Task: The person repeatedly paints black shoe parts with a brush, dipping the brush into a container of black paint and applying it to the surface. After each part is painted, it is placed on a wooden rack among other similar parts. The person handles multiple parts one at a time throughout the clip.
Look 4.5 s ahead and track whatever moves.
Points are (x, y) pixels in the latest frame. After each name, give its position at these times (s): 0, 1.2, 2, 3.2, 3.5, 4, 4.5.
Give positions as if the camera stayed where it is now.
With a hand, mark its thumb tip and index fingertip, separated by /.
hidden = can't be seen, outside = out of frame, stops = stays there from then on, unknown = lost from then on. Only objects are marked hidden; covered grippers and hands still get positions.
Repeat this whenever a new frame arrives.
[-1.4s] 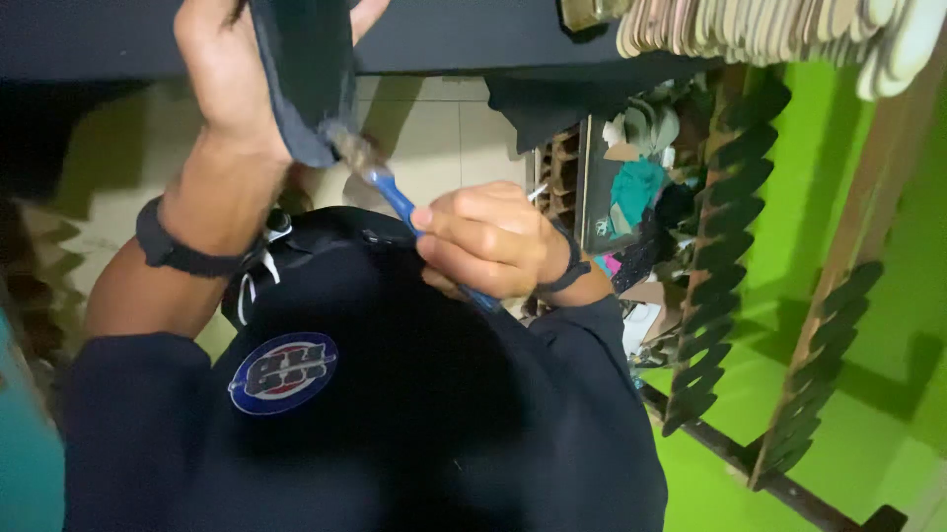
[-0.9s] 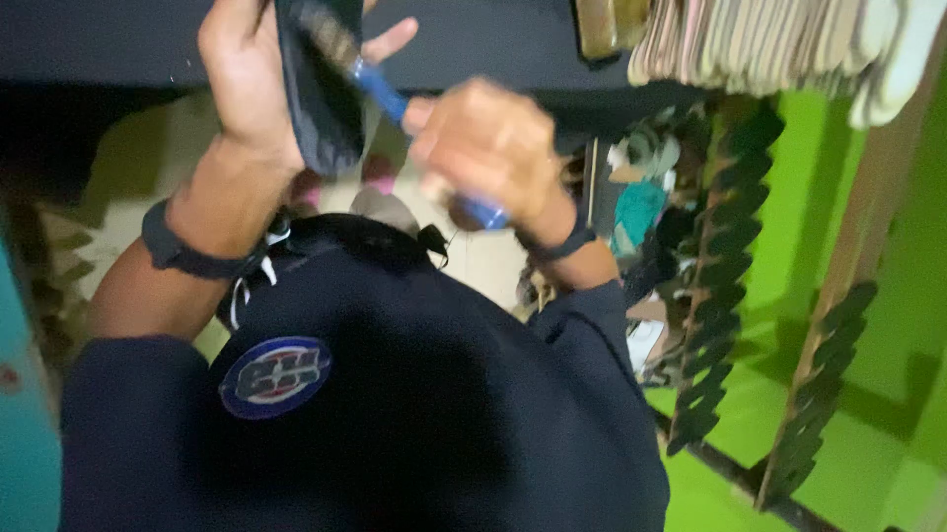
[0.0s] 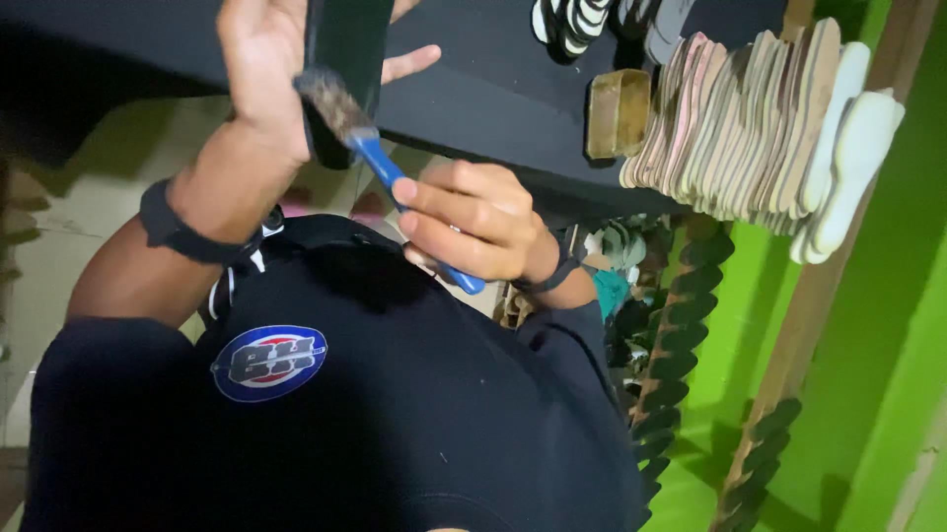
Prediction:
blue-handled paintbrush: (388, 174) (444, 203) (473, 210) (667, 147) (653, 131) (650, 152) (650, 152)
black shoe sole: (346, 37) (365, 74) (377, 95) (561, 87) (570, 112) (596, 156) (677, 298)
left hand: outside (321, 6)/(357, 44) (325, 30)/(382, 70) (536, 88)/(549, 58) (555, 103)/(561, 74) (579, 140)/(593, 134) (685, 276)/(686, 280)
right hand: (401, 239)/(412, 213) (450, 257)/(469, 236) (486, 249)/(496, 233) (658, 174)/(670, 163) (632, 164)/(644, 149) (658, 244)/(685, 229) (662, 388)/(674, 384)

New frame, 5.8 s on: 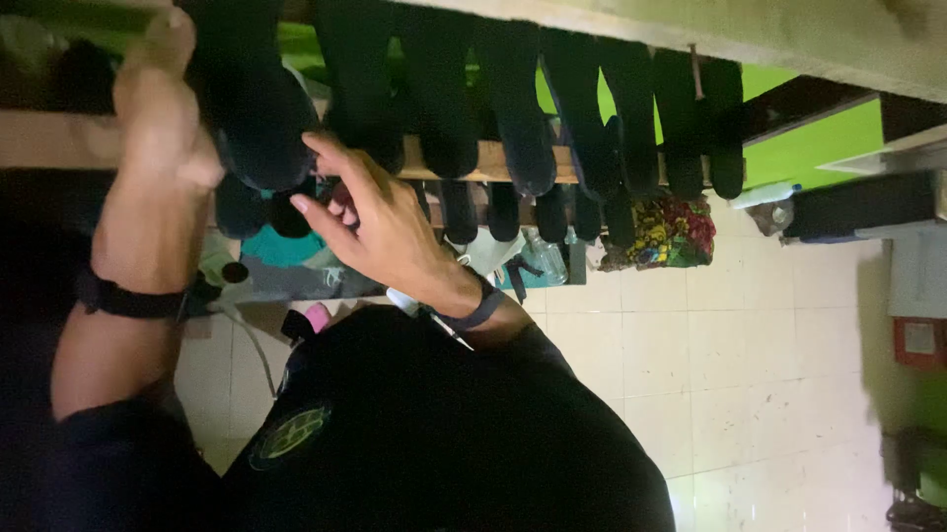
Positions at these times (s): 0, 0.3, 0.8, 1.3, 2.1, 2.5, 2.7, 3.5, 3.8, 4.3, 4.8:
black shoe sole: (249, 62) (245, 68) (266, 82) (244, 41) stops
left hand: (175, 29)/(196, 7) (198, 14)/outside (236, 42)/(222, 2) (225, 63)/outside (90, 431)/(95, 403) outside outside outside outside outside outside
right hand: (301, 209)/(312, 136) (269, 182)/(287, 117) (274, 168)/(292, 126) (294, 187)/(310, 149) (316, 304)/(302, 290) (225, 447)/(207, 439) outside outside outside outside outside

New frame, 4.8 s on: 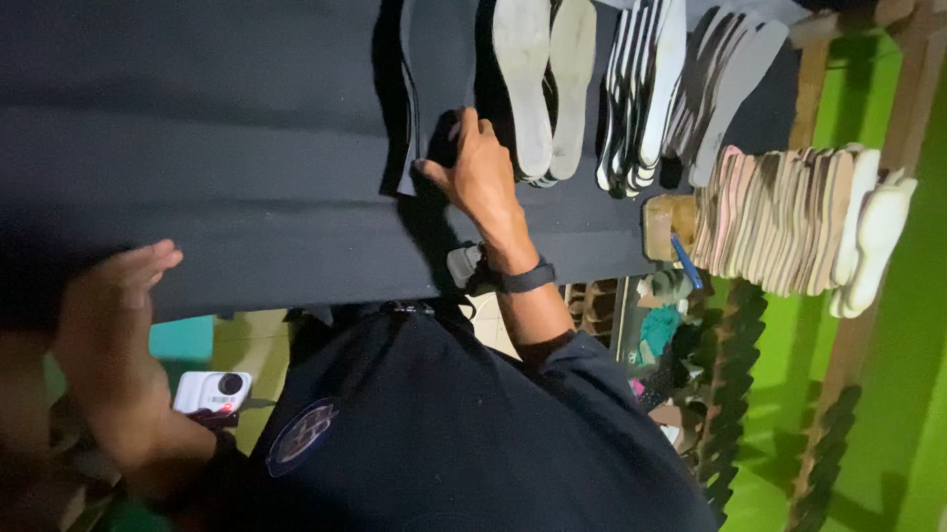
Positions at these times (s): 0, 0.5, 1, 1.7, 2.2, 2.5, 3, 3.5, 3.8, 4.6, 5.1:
blue-handled paintbrush: (679, 251) (679, 251) (679, 251) (681, 238) (673, 232) (704, 250) (720, 262) (713, 286) (741, 258) (721, 256) (708, 297)
black shoe sole: (441, 71) (447, 74) (565, 199) (628, 203) (625, 216) (651, 248) (663, 252) (664, 256) (662, 252) (655, 244) (652, 250)
left hand: (133, 287)/(159, 256) (279, 288)/(281, 263) (634, 265)/(613, 210) (692, 235)/(683, 234) (685, 248)/(678, 241) (704, 260)/(696, 265) (713, 260)/(704, 265) (716, 262)/(711, 259) (708, 264)/(709, 266) (706, 255)/(704, 251) (701, 256)/(706, 254)
right hand: (421, 168)/(463, 112) (484, 186)/(512, 148) (650, 292)/(667, 247) (699, 281)/(726, 254) (699, 255)/(711, 245) (753, 268)/(749, 260) (768, 309)/(782, 299) (780, 307)/(780, 297) (788, 295)/(802, 285) (766, 293)/(784, 287) (762, 333)/(769, 322)

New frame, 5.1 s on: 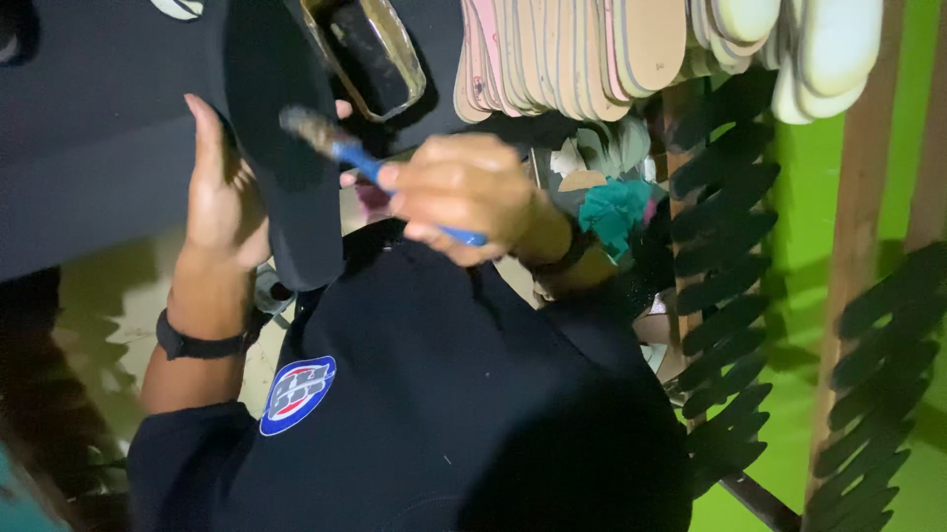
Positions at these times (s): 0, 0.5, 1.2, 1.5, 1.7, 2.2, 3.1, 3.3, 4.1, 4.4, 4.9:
blue-handled paintbrush: (379, 174) (357, 215) (353, 273) (342, 187) (342, 239) (321, 182) (321, 320) (350, 309) (306, 287) (346, 337) (332, 303)
black shoe sole: (281, 111) (264, 113) (244, 134) (255, 140) (240, 146) (264, 164) (234, 188) (230, 187) (197, 173) (177, 159) (178, 166)
left hand: (177, 97)/(314, 84) (157, 98)/(288, 77) (134, 139)/(267, 78) (140, 126)/(273, 79) (125, 140)/(249, 88) (145, 153)/(280, 105) (120, 176)/(235, 106) (116, 180)/(234, 104) (63, 132)/(172, 112) (42, 127)/(132, 81) (42, 165)/(161, 102)
right hand: (399, 233)/(396, 205) (361, 258)/(367, 239) (370, 312)/(365, 290) (356, 250)/(360, 220) (351, 296)/(353, 275) (346, 247)/(347, 221) (351, 366)/(345, 348) (392, 360)/(382, 341) (354, 343)/(351, 323) (391, 384)/(378, 371) (362, 355)/(359, 338)

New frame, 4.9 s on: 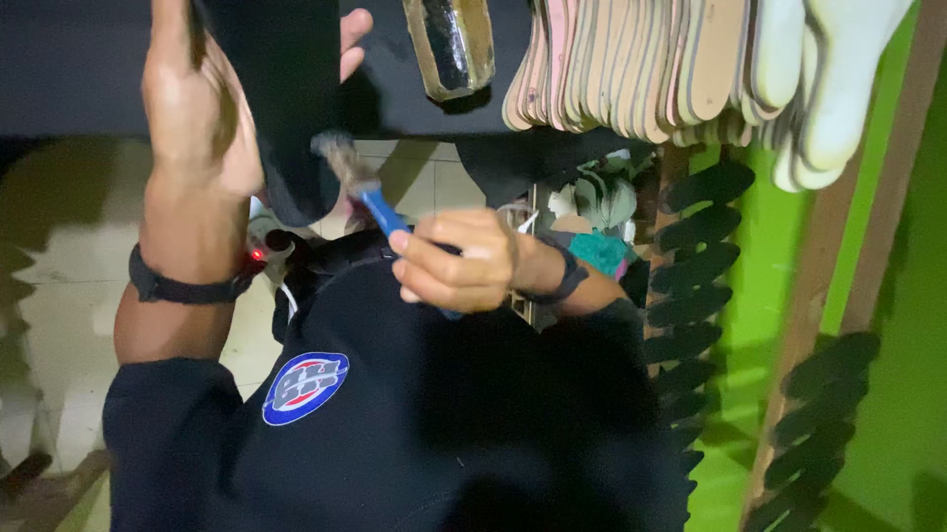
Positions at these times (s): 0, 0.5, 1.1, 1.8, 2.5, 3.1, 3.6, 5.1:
blue-handled paintbrush: (386, 220) (386, 214) (406, 222) (432, 227) (369, 227) (105, 200) outside outside
black shoe sole: (278, 52) (293, 50) (280, 37) (254, 48) (229, 37) (68, 5) outside outside
right hand: (396, 282)/(405, 259) (397, 286)/(404, 264) (405, 281)/(418, 260) (445, 285)/(449, 261) (400, 264)/(402, 246) (259, 274)/(254, 250) (123, 268)/(57, 214) (118, 152)/(138, 140)

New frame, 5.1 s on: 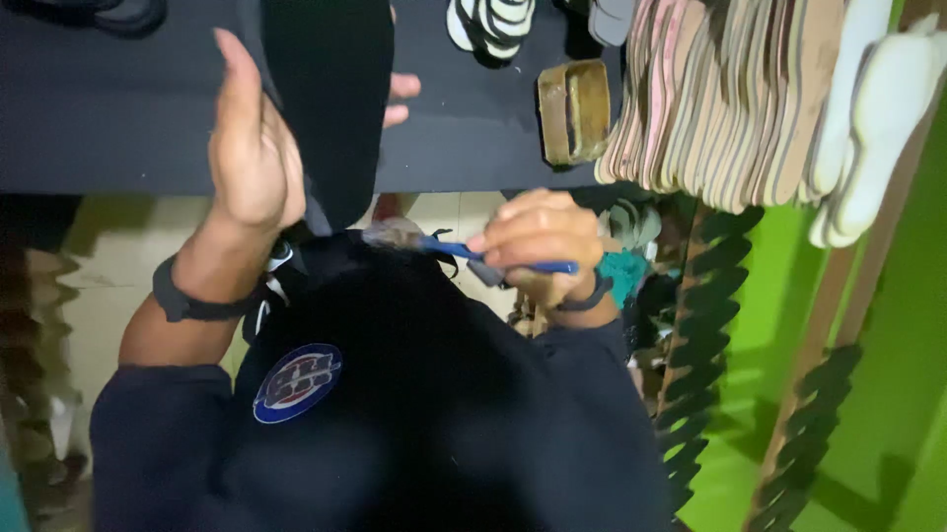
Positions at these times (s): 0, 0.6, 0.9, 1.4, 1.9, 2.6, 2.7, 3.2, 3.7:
blue-handled paintbrush: (466, 253) (413, 226) (409, 280) (416, 186) (509, 161) (625, 186) (649, 161) (621, 201) (672, 231)
black shoe sole: (329, 81) (358, 146) (347, 137) (347, 137) (370, 143) (413, 149) (429, 162) (569, 222) (712, 296)
left hand: (206, 60)/(358, 38) (283, 106)/(392, 103) (257, 102)/(369, 88) (273, 110)/(376, 120) (304, 107)/(400, 114) (353, 102)/(430, 98) (372, 115)/(447, 110) (554, 183)/(589, 185) (728, 267)/(727, 275)
right hand: (504, 265)/(495, 251) (409, 272)/(422, 255) (438, 270)/(430, 260) (423, 251)/(432, 222) (537, 151)/(525, 129) (622, 202)/(623, 193) (635, 173)/(640, 166) (581, 193)/(599, 175) (657, 353)/(689, 335)

